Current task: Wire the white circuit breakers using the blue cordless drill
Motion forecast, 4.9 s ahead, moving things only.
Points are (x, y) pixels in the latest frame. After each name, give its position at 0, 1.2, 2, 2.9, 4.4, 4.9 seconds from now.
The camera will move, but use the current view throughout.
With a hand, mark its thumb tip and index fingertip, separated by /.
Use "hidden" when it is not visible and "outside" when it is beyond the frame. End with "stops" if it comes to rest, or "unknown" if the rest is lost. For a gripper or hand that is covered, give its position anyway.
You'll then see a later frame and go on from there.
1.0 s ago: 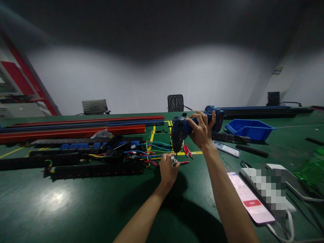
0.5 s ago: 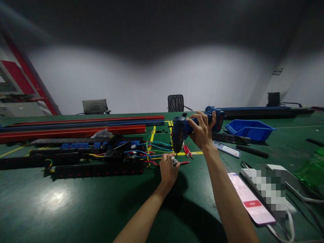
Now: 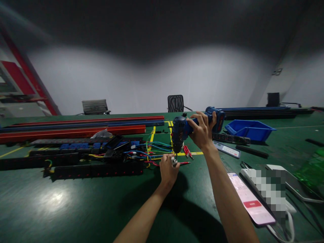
blue cordless drill: (192, 126) (194, 125) (194, 126) (195, 126) (197, 125) (200, 125)
right hand: (189, 126)/(185, 121) (191, 126)/(186, 120) (191, 126)/(186, 119) (192, 127)/(186, 120) (193, 126)/(189, 115) (201, 126)/(199, 109)

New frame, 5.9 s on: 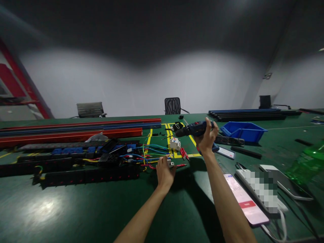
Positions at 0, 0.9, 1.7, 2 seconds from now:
blue cordless drill: (201, 134) (203, 139) (206, 140) (206, 140)
left hand: (173, 165)/(170, 156) (174, 165)/(170, 157) (175, 161)/(170, 152) (152, 135)/(150, 129)
right hand: (198, 132)/(207, 118) (200, 140)/(217, 131) (199, 147)/(211, 144) (198, 148)/(211, 144)

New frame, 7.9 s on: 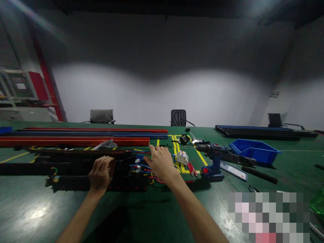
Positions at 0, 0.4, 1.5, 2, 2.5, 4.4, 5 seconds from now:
long black power strip module with colored wires: (86, 153) (86, 159) (90, 165) (81, 157) (58, 178) (52, 198) (55, 195)
left hand: (114, 163)/(114, 160) (89, 169)/(91, 166) (88, 160)/(106, 155) (83, 160)/(106, 155) (70, 186)/(100, 175) (95, 196)/(90, 189) (96, 194)/(90, 186)
right hand: (146, 156)/(150, 148) (143, 159)/(143, 160) (143, 188)/(143, 187) (154, 197)/(153, 199) (161, 207)/(164, 212) (164, 196)/(167, 198) (184, 198)/(181, 195)

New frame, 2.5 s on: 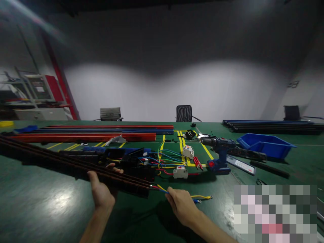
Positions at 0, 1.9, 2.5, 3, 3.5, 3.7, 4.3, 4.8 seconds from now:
long black power strip module with colored wires: (78, 167) (75, 183) (77, 181) (79, 179) stops
left hand: (89, 172)/(113, 164) (109, 183)/(105, 177) (110, 182)/(105, 175) (111, 180)/(105, 174) (107, 175)/(106, 169) (107, 178)/(113, 177) (170, 188)/(170, 185) (168, 188)/(171, 184)
right hand: (168, 194)/(170, 199) (171, 186)/(174, 188) (189, 188)/(186, 185) (192, 184)/(189, 182) (194, 183)/(189, 182) (194, 182)/(190, 181) (194, 160)/(193, 154) (191, 155)/(192, 154)

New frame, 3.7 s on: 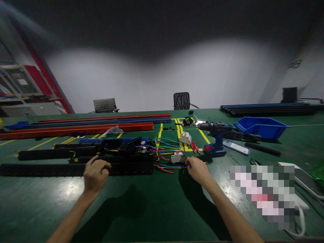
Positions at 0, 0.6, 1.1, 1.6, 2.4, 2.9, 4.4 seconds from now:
white circuit breaker: (185, 139) (185, 139) (185, 138) (187, 144) (179, 165) stops
left hand: (105, 167)/(111, 165) (168, 172)/(168, 169) (167, 172)/(169, 168) (166, 170)/(167, 169) (165, 169)/(168, 169) (165, 169)/(169, 168) (167, 168)/(170, 166)
right hand: (191, 165)/(187, 165) (192, 145)/(191, 140) (189, 141)/(190, 139) (192, 145)/(194, 145) (185, 165)/(185, 163) (183, 166)/(184, 164) (185, 170)/(185, 165)

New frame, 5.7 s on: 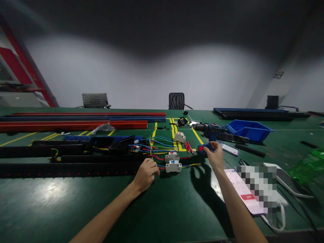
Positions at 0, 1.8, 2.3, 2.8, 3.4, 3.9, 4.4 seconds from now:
blue cordless drill: (212, 137) hidden (244, 124) (225, 124) (198, 125) (191, 127) (191, 128)
left hand: (151, 173)/(158, 176) (164, 167)/(167, 163) (168, 166)/(167, 155) (168, 170)/(170, 156) (165, 170)/(169, 157) (165, 170)/(170, 160) (165, 170)/(170, 161)

